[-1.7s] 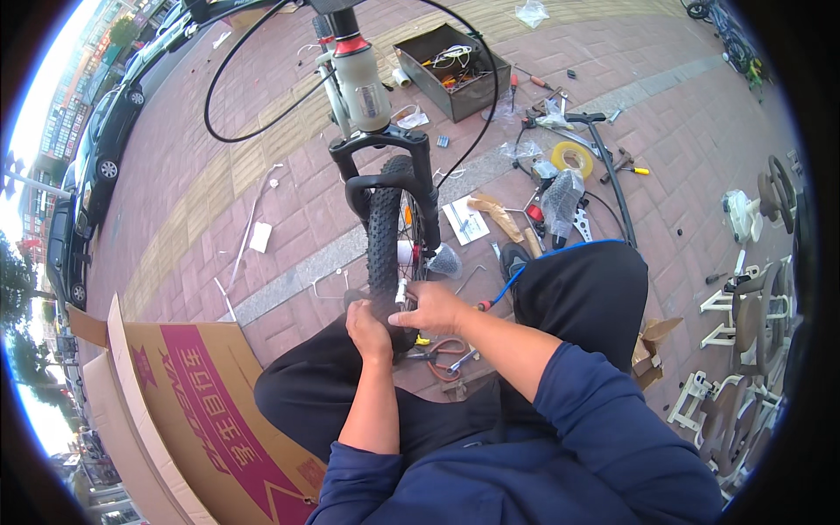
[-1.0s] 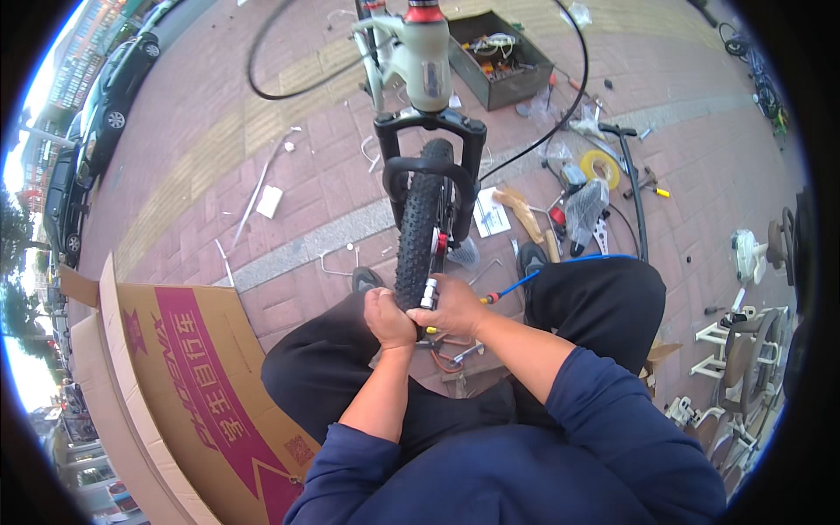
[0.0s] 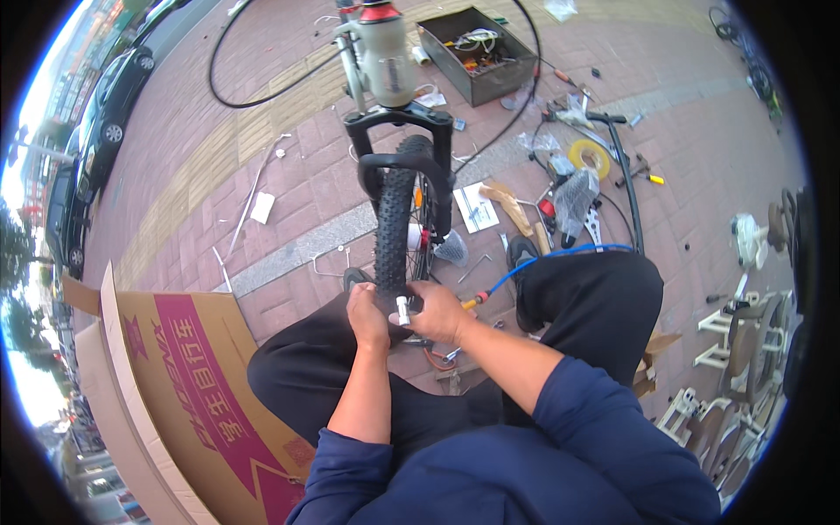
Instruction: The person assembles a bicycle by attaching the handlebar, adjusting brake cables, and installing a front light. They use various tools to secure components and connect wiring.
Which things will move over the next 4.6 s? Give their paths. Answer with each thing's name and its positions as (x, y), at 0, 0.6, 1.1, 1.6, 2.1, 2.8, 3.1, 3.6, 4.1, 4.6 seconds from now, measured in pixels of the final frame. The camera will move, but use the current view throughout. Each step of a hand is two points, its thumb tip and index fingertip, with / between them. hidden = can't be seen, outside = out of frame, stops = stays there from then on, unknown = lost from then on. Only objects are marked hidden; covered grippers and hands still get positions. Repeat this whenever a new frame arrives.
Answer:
pale green bicycle: (399, 121) (411, 121) (422, 103) (395, 118) (378, 120) (384, 118) stops
blue air hose with metal chuck: (403, 310) (413, 321) (436, 285) (483, 199) (447, 207) (458, 211) (467, 210) (480, 209) stops
left hand: (367, 286)/(376, 288) (375, 295)/(387, 299) (407, 282)/(410, 283) (399, 287)/(400, 292) (390, 296)/(393, 299) (394, 295)/(399, 300) (397, 297)/(404, 302) (401, 298)/(407, 298) (393, 289)/(401, 292) (393, 292)/(399, 293)
right hand: (394, 320)/(401, 294) (399, 320)/(414, 301) (435, 270)/(442, 264) (456, 205)/(459, 212) (456, 215)/(461, 217) (451, 215)/(458, 219) (450, 214)/(461, 219) (453, 214)/(463, 218) stops

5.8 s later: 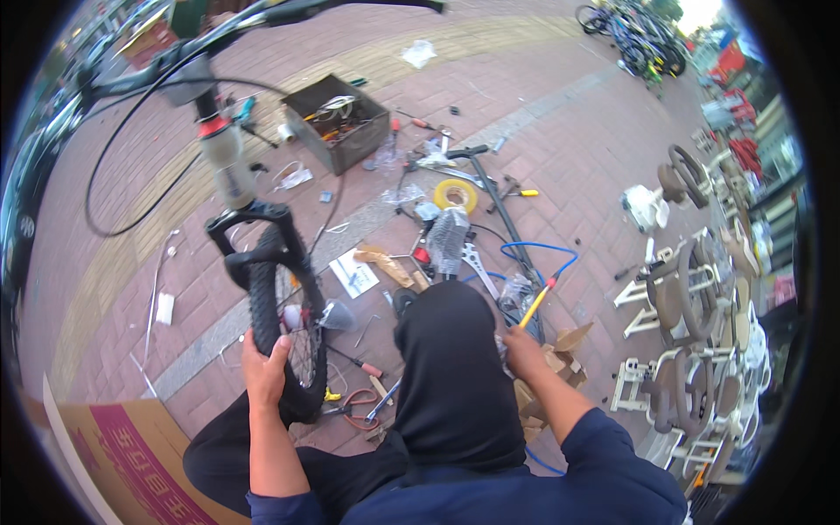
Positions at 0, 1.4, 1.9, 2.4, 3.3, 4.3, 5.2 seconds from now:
blue air hose with metal chuck: (528, 315) (454, 238) stops
clear plastic bag with black part: (517, 297) (507, 214) (362, 268) (344, 300) (327, 314) (346, 340) (309, 296)
black plastic fender: hidden (500, 218) (359, 287) (343, 318) (333, 342) (350, 359) (318, 324)
left hand: (279, 337)/(255, 325) (287, 338)/(244, 317) (356, 338)/(347, 325) (340, 335)/(333, 324) (313, 328)/(311, 325) (322, 335)/(319, 345) (323, 340)/(308, 316)
right hand: (507, 349)/(506, 345) (540, 210)/(536, 201) (363, 208)/(381, 218) (340, 269)/(332, 268) (334, 328)/(328, 294) (341, 274)/(347, 261) (334, 334)/(348, 339)

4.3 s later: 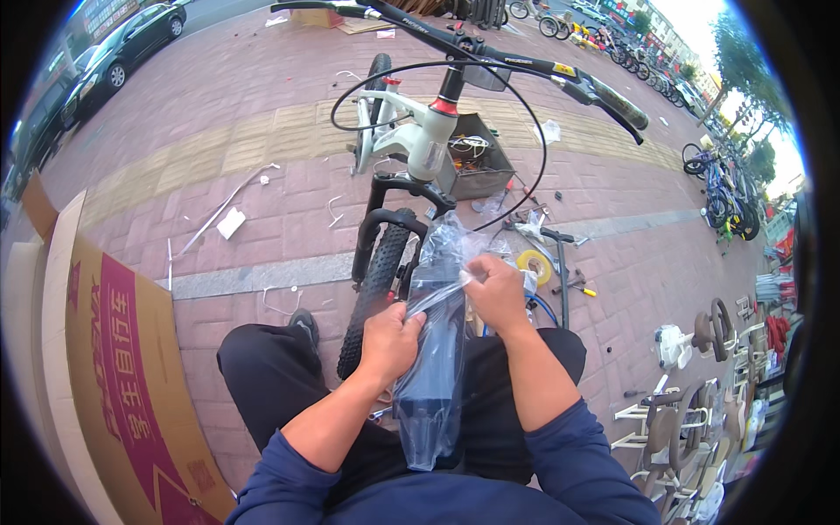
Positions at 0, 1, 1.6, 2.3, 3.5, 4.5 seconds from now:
clear plastic bag with black part: (436, 328) (424, 278) (405, 265) (396, 274) (344, 283) (352, 282)
black plastic fender: (433, 344) (422, 303) (409, 288) (387, 286) (342, 289) (350, 289)
left hand: (422, 313)/(411, 321) (425, 316)/(409, 295) (414, 341)/(414, 312) (406, 340)/(411, 303) (347, 313)/(354, 285) (351, 299)/(356, 278)
right hand: (465, 273)/(471, 266) (436, 317)/(440, 328) (428, 330)/(442, 325) (456, 283)/(460, 288) (424, 396)/(442, 385) (413, 394)/(444, 373)

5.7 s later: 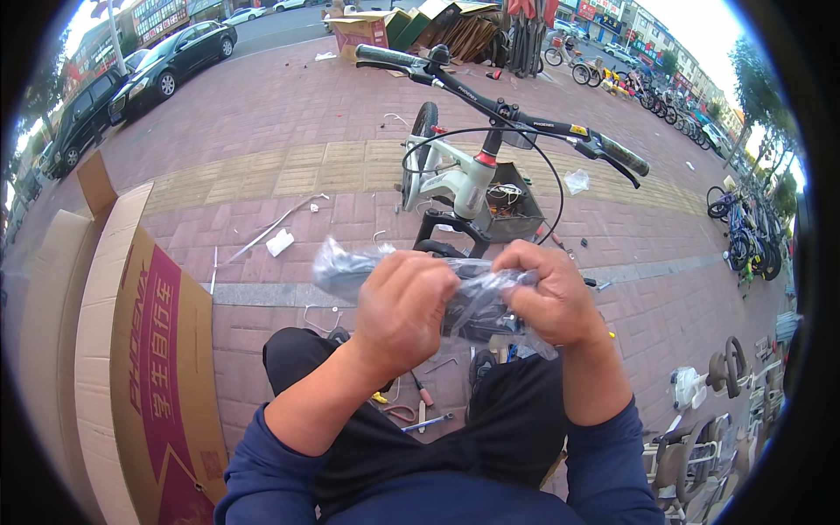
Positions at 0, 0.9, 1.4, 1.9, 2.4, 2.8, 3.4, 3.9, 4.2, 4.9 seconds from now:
clear plastic bag with black part: (459, 291) (473, 355) (471, 337) (496, 315) (580, 333) hidden hidden hidden hidden hidden
black plastic fender: (453, 302) (458, 373) (428, 343) (420, 299) (347, 305) (360, 296) (356, 278) (354, 319) (363, 386) hidden
bubble wrap pouch: hidden hidden hidden hidden (437, 333) (437, 333) (451, 351) (461, 363) (466, 370) (431, 272)
black headlight housing with bracket: hidden hidden hidden hidden (437, 333) (437, 333) (451, 348) (461, 360) (467, 366) (429, 265)
left hand: (448, 285)/(449, 279) (466, 359)/(468, 343) (420, 316)/(416, 311) (400, 269)/(400, 254) (300, 230)/(312, 218) (333, 231)/(350, 224) (319, 241)/(326, 244) (340, 312)/(340, 307) (360, 324)/(350, 315) (406, 270)/(419, 252)
right hand: (507, 288)/(498, 278) (487, 314)/(488, 307) (494, 305)/(495, 281) (569, 283)/(566, 277) (610, 386)/(607, 388) (576, 400)/(584, 400) (440, 365)/(447, 354) (443, 373)/(449, 358) (468, 378)/(460, 361) (459, 296)/(458, 280)

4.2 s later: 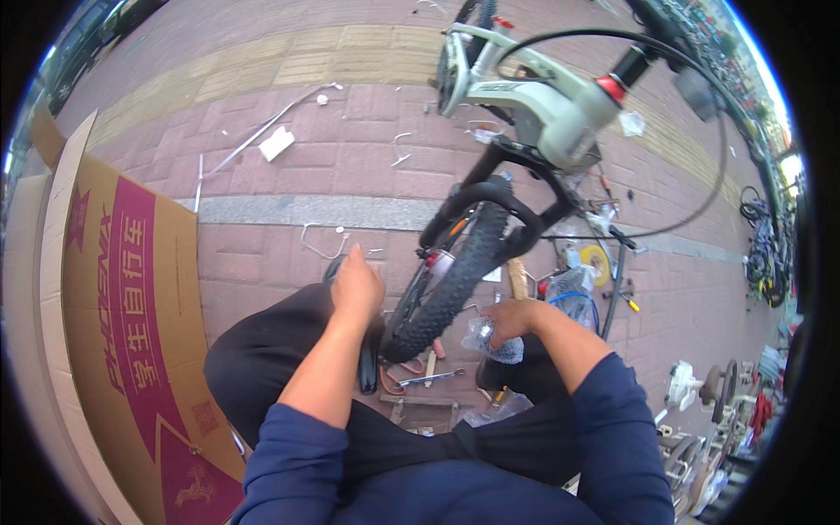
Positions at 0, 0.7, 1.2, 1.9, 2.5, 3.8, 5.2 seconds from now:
bubble wrap pouch: (493, 340) (510, 268) (540, 292) (536, 305) (547, 386) hidden hidden
black headlight housing with bracket: (499, 343) (522, 275) (557, 311) (521, 312) (480, 280) (504, 280) (501, 341)
chrome headlight lens unit: hidden hidden hidden (504, 294) (470, 265) (497, 251) (520, 343)
left hand: (371, 269)/(359, 254) (468, 257)/(483, 210) (492, 261)/(532, 243) (507, 335)/(508, 229) (483, 301)/(474, 214) (507, 314)/(483, 218) (485, 374)/(500, 315)
right hand: (493, 348)/(485, 319) (534, 300)/(531, 264) (590, 314)/(587, 305) (546, 277)/(541, 271) (537, 298)/(544, 269) (517, 328)/(549, 286) (519, 386)/(522, 298)

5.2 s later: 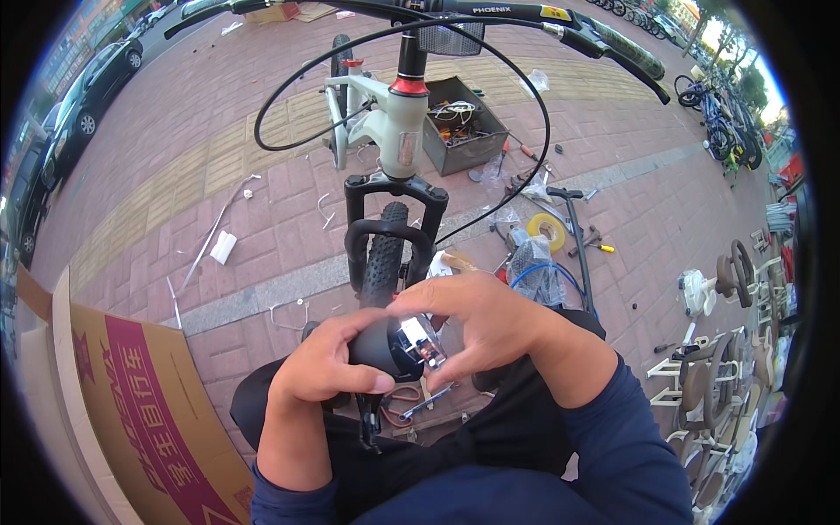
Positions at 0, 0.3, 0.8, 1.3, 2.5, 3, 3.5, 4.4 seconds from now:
black headlight housing with bracket: (375, 349) (369, 364) (388, 352) (357, 332) hidden hidden hidden (453, 469)
chrome headlight lens unit: (419, 344) (410, 356) (421, 335) (432, 289) hidden hidden hidden hidden
small blue battery pack: hidden hidden (428, 192) (428, 192) (428, 192) (431, 195) (438, 222) (480, 406)
left hand: (391, 380)/(404, 325) (375, 399)/(401, 331) (391, 378)/(416, 323) (300, 388)/(396, 297) unknown
right hand: (432, 382)/(395, 306) (428, 396)/(384, 326) (443, 359)/(397, 298) (458, 332)/(413, 242) (460, 253)/(462, 248) (453, 201)/(441, 187) (452, 228)/(454, 218) (490, 388)/(466, 364)

